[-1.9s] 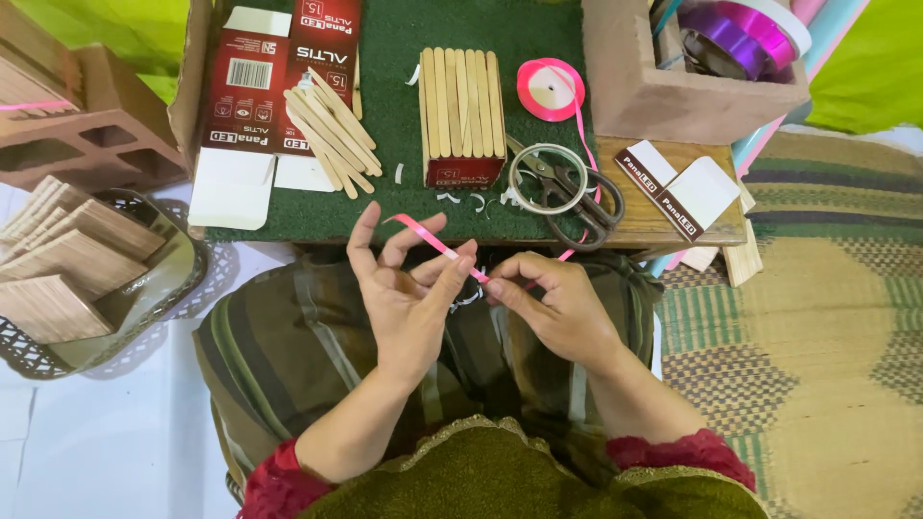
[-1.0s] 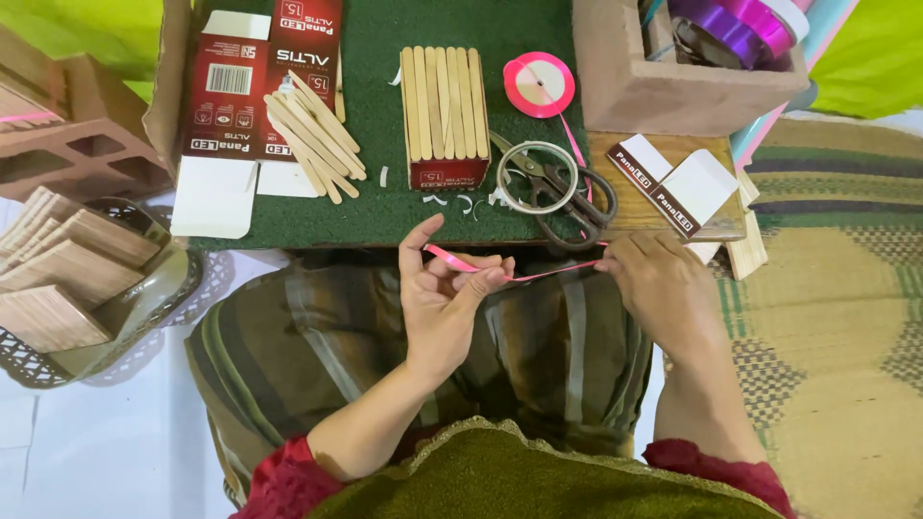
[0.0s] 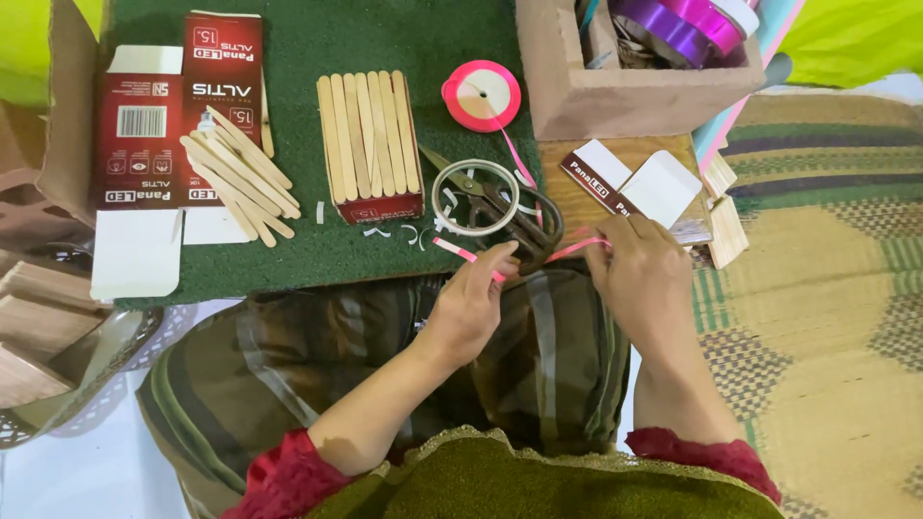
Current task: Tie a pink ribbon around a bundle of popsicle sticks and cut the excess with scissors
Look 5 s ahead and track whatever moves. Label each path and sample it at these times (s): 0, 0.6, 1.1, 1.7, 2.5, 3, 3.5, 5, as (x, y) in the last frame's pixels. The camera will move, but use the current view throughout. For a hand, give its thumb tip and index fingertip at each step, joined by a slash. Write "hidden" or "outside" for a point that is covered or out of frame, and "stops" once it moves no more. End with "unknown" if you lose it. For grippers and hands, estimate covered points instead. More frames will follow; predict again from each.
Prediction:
pink ribbon: (496, 275) (482, 277) (445, 288) (399, 313) (418, 323) (405, 328) (423, 322) (407, 334)
white tape backing strip: (450, 247) hidden hidden hidden (401, 292) (403, 326) (412, 323) (404, 340)
left hand: (501, 270)/(515, 248) (498, 279)/(486, 248) (476, 296)/(423, 243) (431, 322)/(368, 260) (429, 345)/(342, 256) (401, 316)/(401, 308) (392, 325)/(406, 334) (398, 368)/(413, 365)
right hand: (599, 236)/(604, 240) (557, 270)/(567, 269) (519, 365)/(518, 299) (436, 347)/(436, 331) (411, 326)/(406, 327) (412, 338)/(418, 347) (428, 317)/(430, 322) (394, 369)/(400, 378)

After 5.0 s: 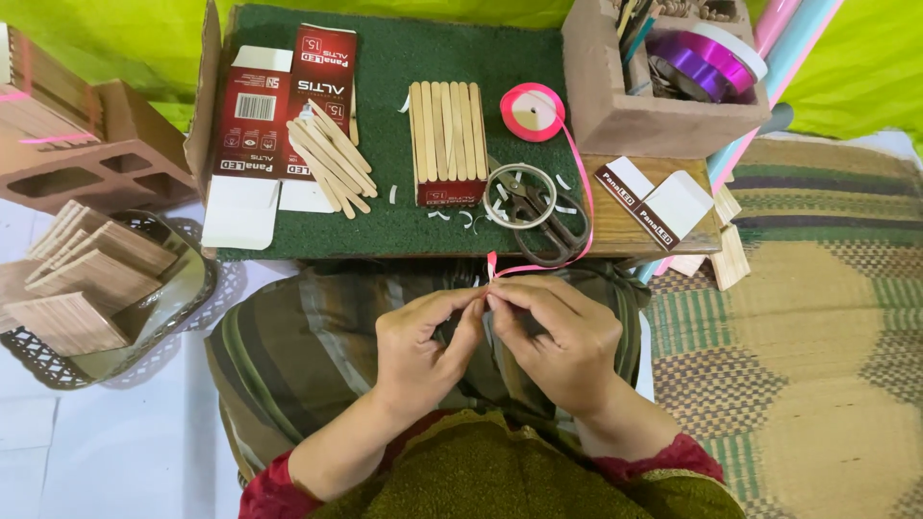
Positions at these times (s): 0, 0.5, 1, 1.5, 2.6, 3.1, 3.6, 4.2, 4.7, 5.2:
pink ribbon: (493, 268) (487, 269) (489, 264) (484, 267) (484, 283) (483, 279) (474, 279) (482, 286) stops
left hand: (479, 299)/(492, 296) (478, 301)/(491, 298) (476, 302)/(491, 296) (480, 308)/(492, 303) (481, 309)/(484, 313) (484, 297)/(485, 311) (472, 294)/(480, 307) (476, 296)/(480, 310) stops
right hand: (485, 290)/(490, 297) (488, 292)/(490, 299) (490, 285)/(490, 296) (489, 291)/(487, 300) (491, 328)/(526, 309) (490, 324)/(516, 302) (486, 298)/(479, 299) (494, 300)/(490, 314) (495, 304)/(486, 312) (488, 306)/(488, 317)

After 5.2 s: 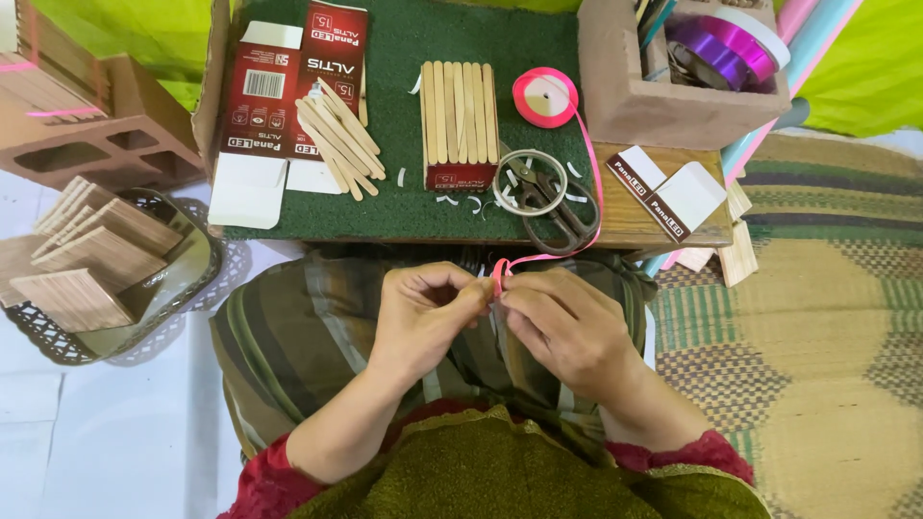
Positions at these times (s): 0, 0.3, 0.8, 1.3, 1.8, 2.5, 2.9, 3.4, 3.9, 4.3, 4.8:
pink ribbon: (499, 274) (496, 273) (498, 271) (500, 268) (497, 266) (494, 269) (490, 276) (487, 273) (464, 250) (473, 243) (463, 236)
white tape backing strip: hidden hidden hidden (506, 290) (506, 291) (507, 294) (503, 296) (499, 291) (475, 265) (485, 265) (498, 265)
left hand: (491, 283)/(492, 301) (491, 281)/(493, 302) (492, 280)/(496, 298) (492, 270)/(497, 283) (503, 288)/(504, 285) (497, 284)/(503, 290) (480, 277)/(496, 293) (482, 258)/(484, 290) (454, 233)/(468, 251) (472, 247)/(479, 266) (450, 221)/(467, 239)
right hand: (499, 289)/(499, 301) (502, 282)/(504, 296) (500, 295)/(499, 302) (511, 293)/(507, 297) (505, 292)/(510, 301) (508, 294)/(510, 303) (510, 295)/(511, 305) (510, 299)/(511, 305) (510, 290)/(514, 285) (499, 273)/(489, 266) (514, 269)/(514, 278)

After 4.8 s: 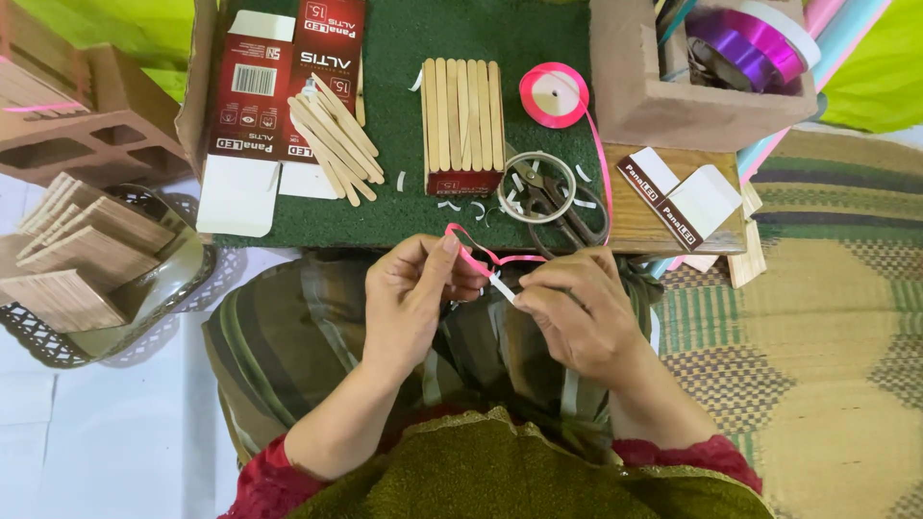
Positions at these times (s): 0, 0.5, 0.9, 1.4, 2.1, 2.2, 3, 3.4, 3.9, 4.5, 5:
pink ribbon: (466, 255) (473, 248) (487, 254) (495, 257) (509, 224) (507, 221) (584, 89) (487, 18) (453, 54) (446, 45) (449, 58)
white tape backing strip: (503, 288) (559, 206) (551, 162) hidden hidden hidden hidden hidden hidden hidden hidden
left hand: (452, 237)/(471, 256) (459, 228)/(474, 248) (475, 227)/(491, 253) (486, 220)/(503, 249) (499, 193)/(510, 220) (498, 194)/(509, 219) (442, 159)/(462, 172) (385, 70)/(394, 66) (431, 58)/(427, 47) (407, 46)/(414, 51) (408, 47)/(416, 54)
right hand: (521, 294)/(520, 302) (574, 200)/(573, 203) (564, 157)/(557, 158) (534, 269)/(490, 232) (515, 204)/(514, 189) (515, 197)/(501, 190) (591, 43)/(582, 43) (503, 16)/(491, 18) (466, 59)/(462, 66) (466, 63)/(446, 45) (478, 69)/(455, 40)

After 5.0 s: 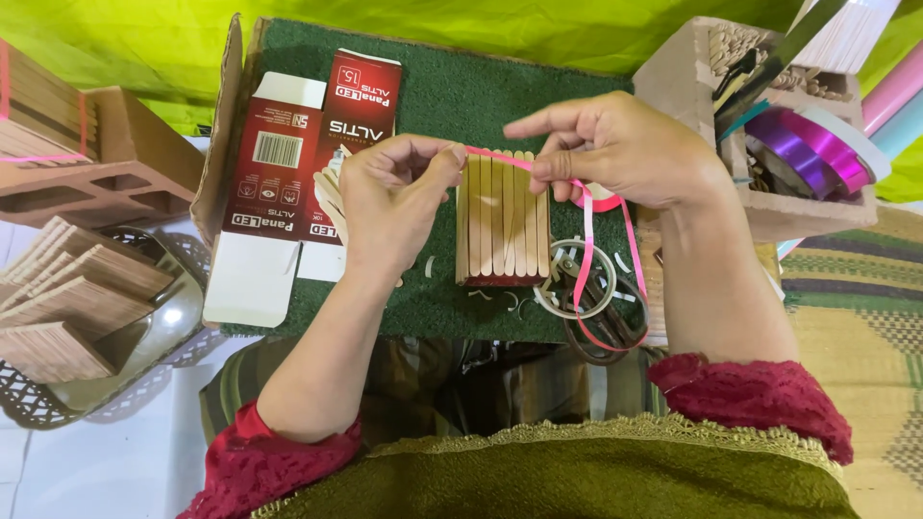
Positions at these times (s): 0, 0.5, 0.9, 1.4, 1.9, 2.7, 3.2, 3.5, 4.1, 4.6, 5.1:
left hand: (459, 149)/(466, 155) (457, 154)/(462, 161) (452, 169)/(456, 178) (456, 172)/(463, 175) (462, 169)/(465, 174) stops
right hand: (532, 173)/(505, 133) (533, 142)/(521, 147) (524, 154)/(523, 149) (534, 169)/(518, 150) (535, 163)/(530, 168) (536, 170)/(539, 180) stops

